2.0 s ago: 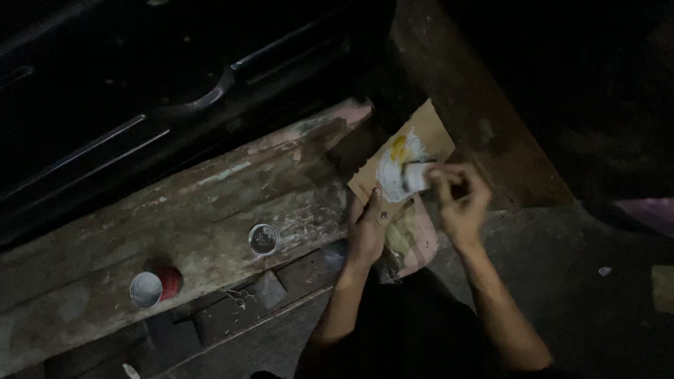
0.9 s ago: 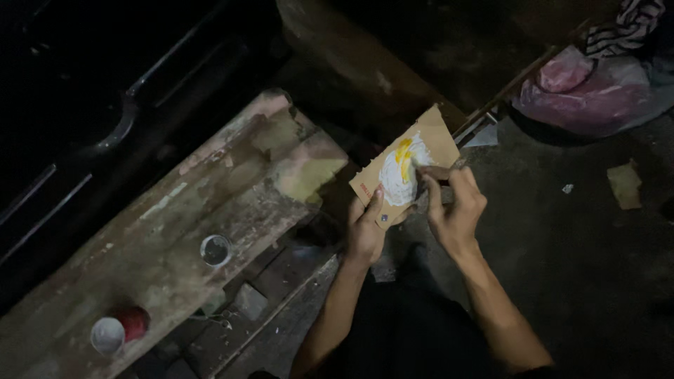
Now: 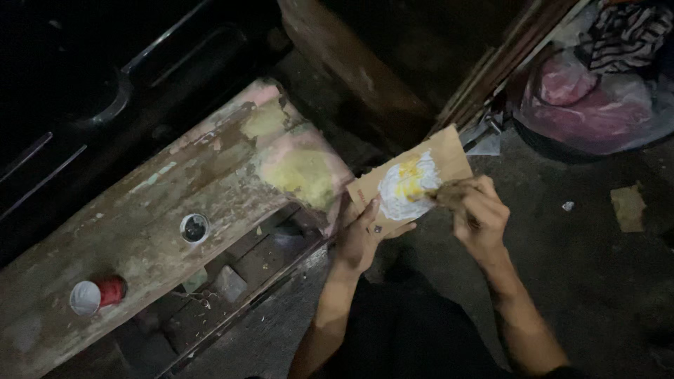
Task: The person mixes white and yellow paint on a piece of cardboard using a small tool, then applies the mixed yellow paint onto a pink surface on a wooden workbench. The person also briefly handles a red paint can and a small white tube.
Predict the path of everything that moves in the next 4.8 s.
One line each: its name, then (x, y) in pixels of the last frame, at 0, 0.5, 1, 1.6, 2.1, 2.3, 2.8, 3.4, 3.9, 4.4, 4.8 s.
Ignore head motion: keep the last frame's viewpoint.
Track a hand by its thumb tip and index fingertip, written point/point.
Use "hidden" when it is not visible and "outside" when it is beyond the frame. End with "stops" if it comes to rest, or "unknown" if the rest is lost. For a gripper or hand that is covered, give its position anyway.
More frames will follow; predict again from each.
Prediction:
brown cardboard palette: (410, 181) (431, 179) (438, 177) (442, 177) (430, 163) (430, 163) (427, 157) (442, 160) (445, 165) (447, 159) (447, 154)
small flat white spreader: (431, 194) (428, 200) (433, 197) (442, 203) (432, 176) (427, 172) (428, 186) (438, 171) (442, 170) (474, 159) (456, 159)
left hand: (374, 197)/(383, 177) (393, 192)/(409, 178) (400, 185)/(419, 175) (401, 174)/(422, 167) (394, 167)/(416, 160) (392, 168)/(410, 161) (390, 157)/(409, 147) (408, 163)/(426, 157) (411, 165)/(424, 161) (409, 162)/(429, 152) (414, 160)/(433, 151)
right hand: (456, 197)/(447, 198) (456, 206)/(448, 193) (451, 203)/(447, 192) (470, 211)/(450, 206) (442, 181)/(447, 177) (442, 169)/(445, 169) (448, 202)/(427, 193) (453, 173)/(452, 168) (458, 180)/(449, 174) (490, 162)/(496, 157) (464, 163)/(469, 158)

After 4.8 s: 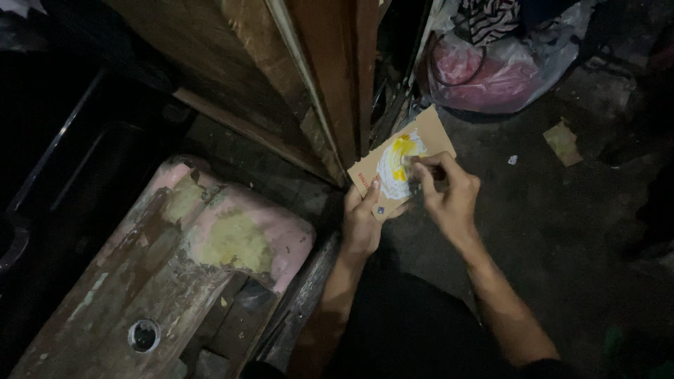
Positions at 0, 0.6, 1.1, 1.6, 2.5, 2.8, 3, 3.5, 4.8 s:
brown cardboard palette: (401, 163) (404, 162) (405, 165) (402, 165) (408, 173) (402, 167) (400, 164) (399, 159) (289, 258)
small flat white spreader: (411, 165) (412, 183) (430, 152) (414, 179) (418, 181) (429, 163) (420, 163) (406, 167) (285, 242)
left hand: (375, 180)/(388, 165) (368, 181)/(382, 164) (372, 182)/(388, 167) (372, 179)/(385, 167) (371, 184)/(386, 174) (366, 182)/(385, 168) (365, 182)/(382, 168) (369, 179)/(384, 164) (271, 299)/(269, 276)
right hand: (419, 166)/(421, 160) (427, 189)/(415, 186) (447, 152)/(449, 146) (427, 181)/(415, 175) (440, 181)/(429, 183) (443, 161)/(441, 150) (432, 165)/(430, 154) (422, 158)/(422, 150) (294, 229)/(293, 224)

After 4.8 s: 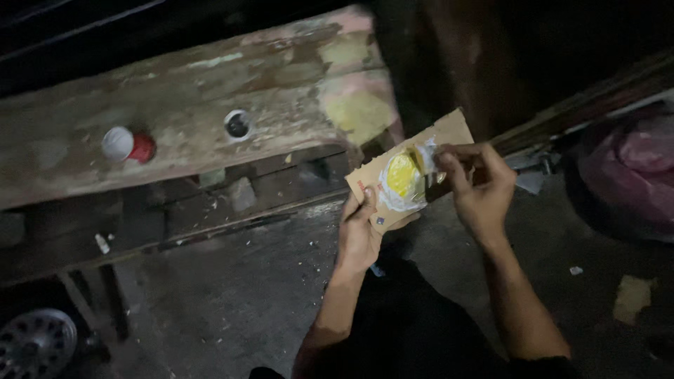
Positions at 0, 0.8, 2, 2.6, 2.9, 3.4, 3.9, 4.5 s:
brown cardboard palette: (409, 173) (274, 172) (262, 162) (271, 156) (264, 151) (258, 149) (252, 141) (258, 139)
small flat white spreader: (427, 158) (297, 144) (253, 143) (270, 169) (284, 131) (286, 125) (270, 144) (243, 144)
left hand: (367, 187)/(377, 171) (237, 197)/(252, 177) (236, 184)/(249, 173) (242, 177)/(256, 165) (232, 178)/(244, 166) (230, 183)/(236, 168) (225, 174)/(233, 159) (240, 173)/(246, 157)
right hand: (445, 155)/(449, 151) (312, 137)/(316, 131) (265, 140)/(258, 131) (297, 172)/(268, 169) (298, 123)/(291, 117) (293, 114)/(294, 108) (276, 136)/(277, 131) (253, 136)/(248, 129)

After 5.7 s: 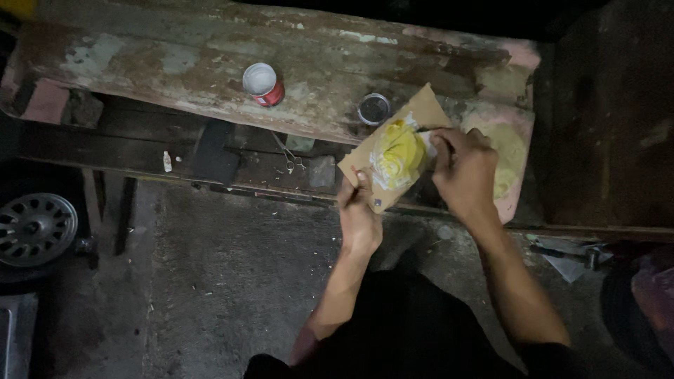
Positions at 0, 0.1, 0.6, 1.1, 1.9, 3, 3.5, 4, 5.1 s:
brown cardboard palette: (397, 151) (397, 151) (395, 143) (398, 148) (397, 149) (409, 150) (398, 142) (386, 140) (382, 145)
small flat white spreader: (427, 142) (424, 144) (397, 164) (395, 167) (392, 157) (421, 142) (406, 161) (390, 155) (401, 139)
right hand: (440, 142)/(436, 133) (436, 144)/(432, 133) (410, 153)/(407, 150) (409, 182)/(392, 166) (417, 158)/(401, 148) (444, 149)/(436, 136) (444, 162)/(422, 164) (410, 169)/(398, 158) (416, 145)/(411, 131)

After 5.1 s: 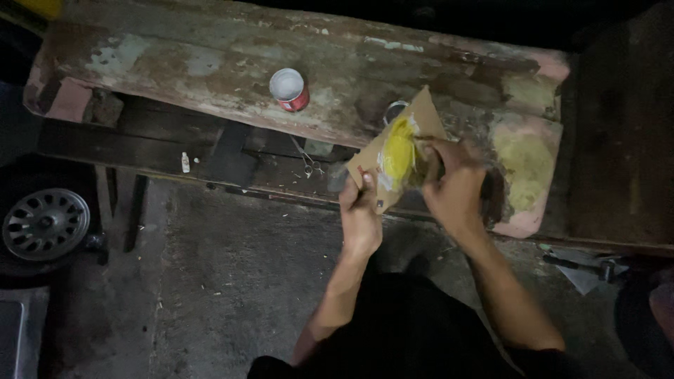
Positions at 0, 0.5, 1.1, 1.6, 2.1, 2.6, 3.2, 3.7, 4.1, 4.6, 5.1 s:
brown cardboard palette: (399, 151) (406, 149) (396, 145) (396, 156) (403, 158) (406, 149) (400, 150) (398, 146) (397, 145) (384, 150) (391, 154)
small flat white spreader: (419, 145) (420, 140) (421, 133) (393, 163) (429, 143) (405, 181) (425, 171) (418, 152) (415, 151) (403, 170) (387, 170)
left hand: (366, 173)/(374, 155) (371, 174)/(375, 159) (360, 168)/(366, 151) (366, 180)/(374, 167) (369, 180)/(375, 164) (380, 178)/(384, 167) (366, 175)/(369, 157) (374, 175)/(375, 159) (371, 174)/(367, 153) (350, 180)/(356, 165) (363, 179)/(366, 160)
right hand: (434, 152)/(430, 138) (438, 142)/(437, 133) (443, 147)/(438, 139) (419, 170)/(397, 157) (452, 146)/(445, 139) (424, 174)/(414, 168) (459, 171)/(436, 174) (433, 153)/(427, 145) (434, 138)/(426, 135) (427, 173)/(411, 171) (409, 160)/(393, 158)

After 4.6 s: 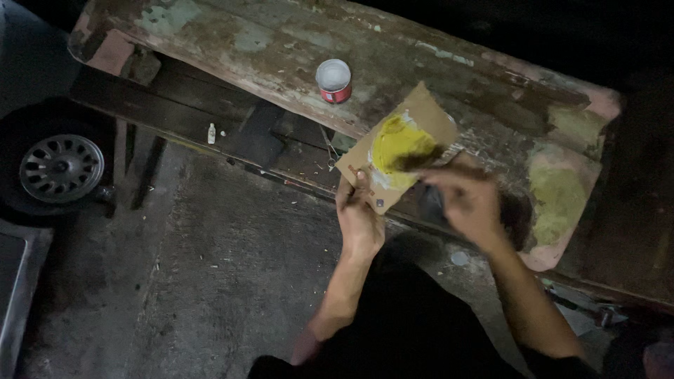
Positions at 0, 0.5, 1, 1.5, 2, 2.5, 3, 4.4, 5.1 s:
brown cardboard palette: (398, 147) (405, 153) (400, 166) (395, 156) (407, 153) (409, 149) (402, 149) (396, 149) (396, 148)
small flat white spreader: (414, 172) (398, 169) (422, 147) (422, 167) (405, 181) (403, 169) (428, 143) (417, 137) (407, 151)
right hand: (438, 178)/(423, 173) (422, 162)/(407, 157) (442, 161)/(431, 154) (442, 171)/(430, 168) (425, 162)/(409, 163) (430, 177)/(407, 171) (446, 140)/(444, 132) (427, 135)/(419, 133) (422, 176)/(405, 152)

